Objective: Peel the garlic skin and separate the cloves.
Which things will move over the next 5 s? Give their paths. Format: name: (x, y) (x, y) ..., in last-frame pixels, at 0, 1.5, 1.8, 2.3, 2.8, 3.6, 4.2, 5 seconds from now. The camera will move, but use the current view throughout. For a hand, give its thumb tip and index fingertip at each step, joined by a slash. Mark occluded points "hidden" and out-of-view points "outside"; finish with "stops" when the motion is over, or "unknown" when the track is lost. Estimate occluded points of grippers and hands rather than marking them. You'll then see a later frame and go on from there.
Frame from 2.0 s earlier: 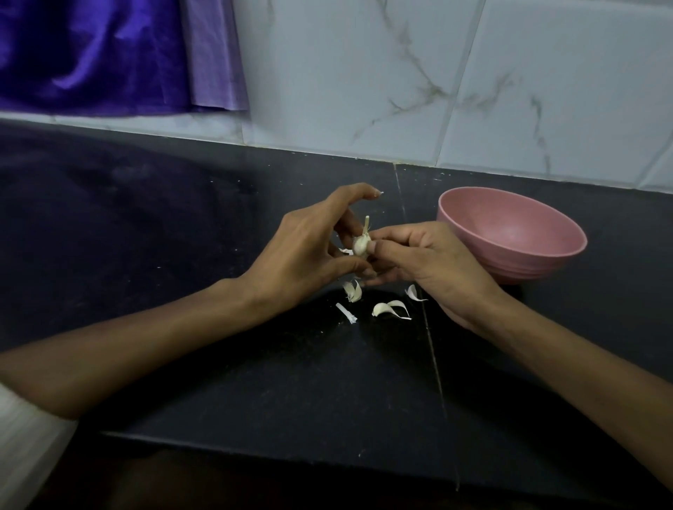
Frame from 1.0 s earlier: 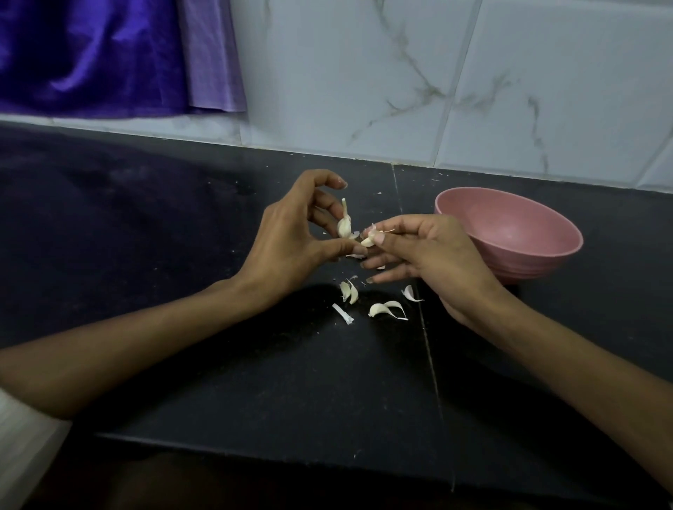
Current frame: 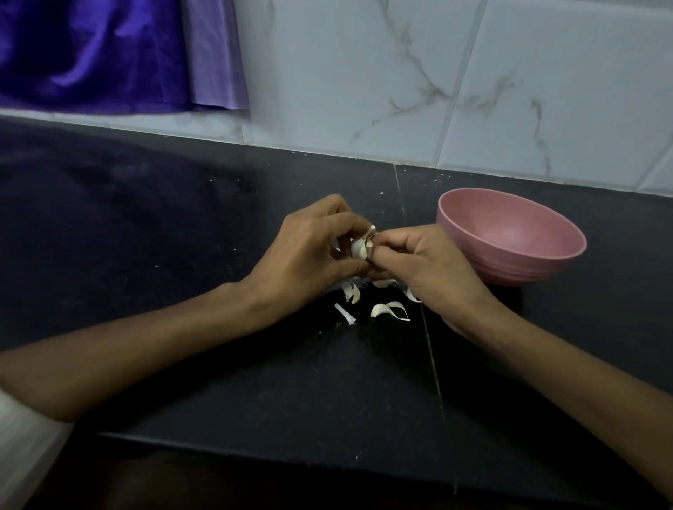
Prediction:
garlic bulb with stem: (361, 247) (357, 234) (359, 237) (367, 232) (366, 231) (376, 231) (373, 231) (367, 237)
left hand: (369, 265)/(371, 232) (372, 254)/(361, 207) (365, 243)/(358, 216) (360, 231)/(362, 223) (355, 225)/(359, 224) (364, 236)/(370, 236) (358, 232)/(366, 237) (370, 252)/(365, 243)
right hand: (358, 246)/(353, 259) (368, 240)/(363, 234) (369, 244)/(366, 238) (368, 250)/(370, 227) (367, 249)/(365, 222) (369, 249)/(375, 227) (374, 241)/(376, 234) (372, 241)/(370, 244)

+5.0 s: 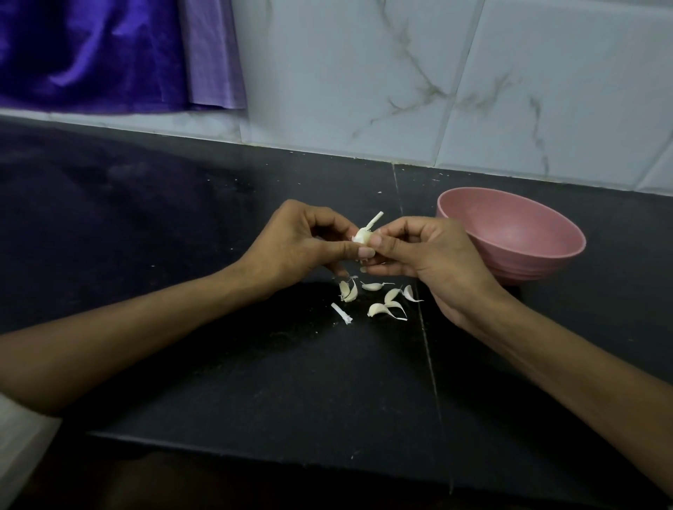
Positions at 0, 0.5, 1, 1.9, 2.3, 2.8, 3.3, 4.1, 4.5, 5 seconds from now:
garlic bulb with stem: (364, 236) (361, 234) (353, 222) (364, 234) (360, 225) (361, 225) (361, 228) (363, 239) stops
plump garlic clove: hidden hidden (368, 235) (354, 271) stops
left hand: (367, 251)/(363, 242) (364, 248)/(363, 240) (357, 237)/(356, 231) (367, 254)/(363, 236) (366, 246)/(355, 231) (367, 245)/(355, 232) (367, 249)/(353, 237) (360, 259)/(348, 251) (373, 260)/(352, 251) (363, 263)/(348, 257)
right hand: (369, 240)/(367, 243) (372, 239)/(367, 242) (370, 236)/(366, 238) (375, 231)/(371, 214) (373, 237)/(360, 234) (375, 233)/(360, 233) (375, 232)/(361, 233) (362, 243)/(354, 249) (366, 245)/(358, 250) (364, 250)/(355, 255)

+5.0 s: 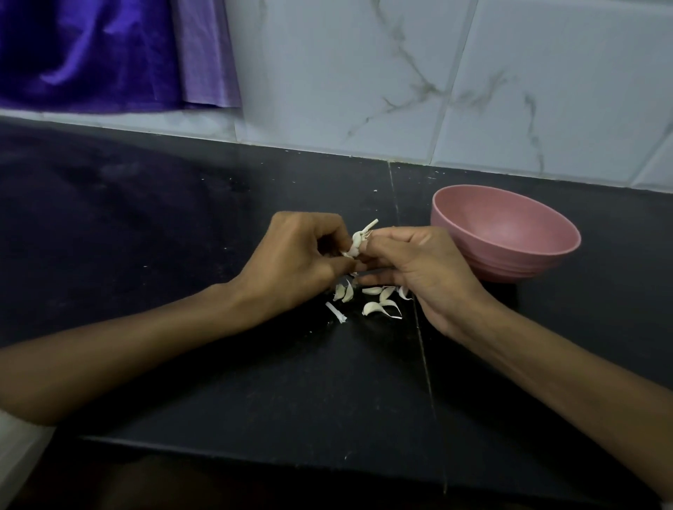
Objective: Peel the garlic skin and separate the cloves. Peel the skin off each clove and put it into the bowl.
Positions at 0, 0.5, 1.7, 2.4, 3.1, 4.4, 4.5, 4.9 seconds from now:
garlic bulb with stem: (359, 241) (353, 232) (354, 228) (354, 224) (358, 231) (335, 221) (331, 223) (338, 235)
left hand: (357, 262)/(342, 256) (367, 252)/(341, 246) (367, 249)/(350, 240) (359, 247)/(347, 241) (362, 243)/(354, 241) (337, 231)/(340, 213) (331, 229)/(336, 210) (334, 238)/(342, 211)
right hand: (358, 249)/(349, 253) (358, 232)/(350, 240) (354, 230)/(353, 234) (367, 230)/(360, 232) (361, 240)/(351, 236) (376, 227)/(366, 209) (374, 230)/(363, 213) (359, 235)/(361, 246)

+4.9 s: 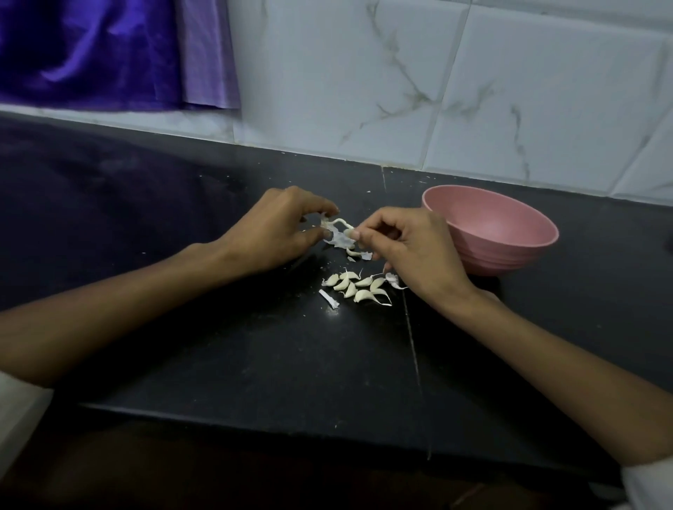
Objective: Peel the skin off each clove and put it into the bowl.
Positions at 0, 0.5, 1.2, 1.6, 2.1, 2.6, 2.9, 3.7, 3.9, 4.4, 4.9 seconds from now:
garlic bulb with stem: (332, 223) (331, 249) stops
plump garlic clove: (349, 276) (349, 276) (352, 279) (357, 237) (352, 226) (351, 234) (352, 231) (353, 226) (351, 228) (351, 227) (356, 221)
left hand: (328, 231)/(337, 206) (324, 215)/(331, 199) (334, 234)/(348, 227) (351, 220)/(354, 217) (350, 226)/(345, 219) (350, 222)/(343, 223) (348, 220)/(344, 224) (349, 219)/(343, 215) (349, 221)/(343, 218) (346, 216)/(343, 223) (346, 220)/(342, 203)
right hand: (352, 227)/(354, 238) (354, 227)/(349, 232) (351, 280)/(345, 279) (358, 242)/(357, 232) (352, 238)/(352, 224) (357, 242)/(351, 234) (354, 238)/(347, 231) (357, 232)/(348, 227) (357, 237)/(345, 230) (358, 234)/(346, 229) (359, 230)/(350, 220)

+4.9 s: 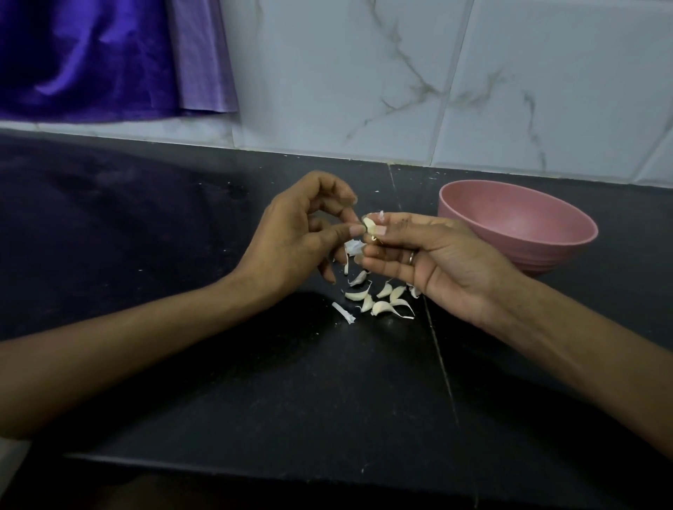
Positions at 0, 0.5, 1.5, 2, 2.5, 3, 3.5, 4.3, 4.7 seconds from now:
left hand: (358, 224)/(353, 205) (371, 230)/(365, 232) (368, 224)/(365, 229) (365, 223)/(368, 226) (363, 218)/(361, 225) (362, 217)/(358, 224) (362, 211)/(354, 227) (364, 224)/(358, 202) (368, 227)/(370, 221)
right hand: (373, 234)/(362, 224) (366, 245)/(379, 215) (369, 242)/(390, 211) (376, 232)/(371, 222) (373, 236)/(363, 230) (375, 235)/(362, 229) (370, 236)/(360, 230) (383, 222)/(374, 216) (380, 225)/(374, 214)

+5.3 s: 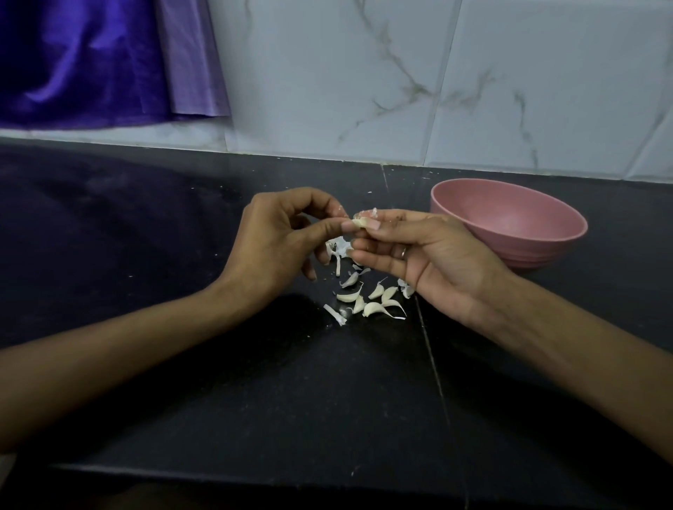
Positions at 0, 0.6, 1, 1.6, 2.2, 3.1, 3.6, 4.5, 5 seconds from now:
plump garlic clove: (360, 223) (357, 226) (358, 224) (363, 215) (355, 223) (351, 233) (350, 237) (367, 211) (359, 215)
left hand: (357, 221)/(345, 221) (349, 217)/(341, 225) (350, 217)/(341, 225) (352, 214)/(337, 216) (347, 216)/(337, 217) (347, 214)/(340, 225) (343, 216)/(340, 229) (354, 218)/(343, 221) (345, 209)/(350, 210)
right hand: (365, 226)/(351, 224) (366, 236)/(351, 227) (364, 232)/(359, 209) (370, 223)/(360, 210) (362, 231)/(347, 228) (355, 241)/(342, 238) (354, 245)/(340, 241) (373, 218)/(357, 216) (365, 225)/(352, 215)

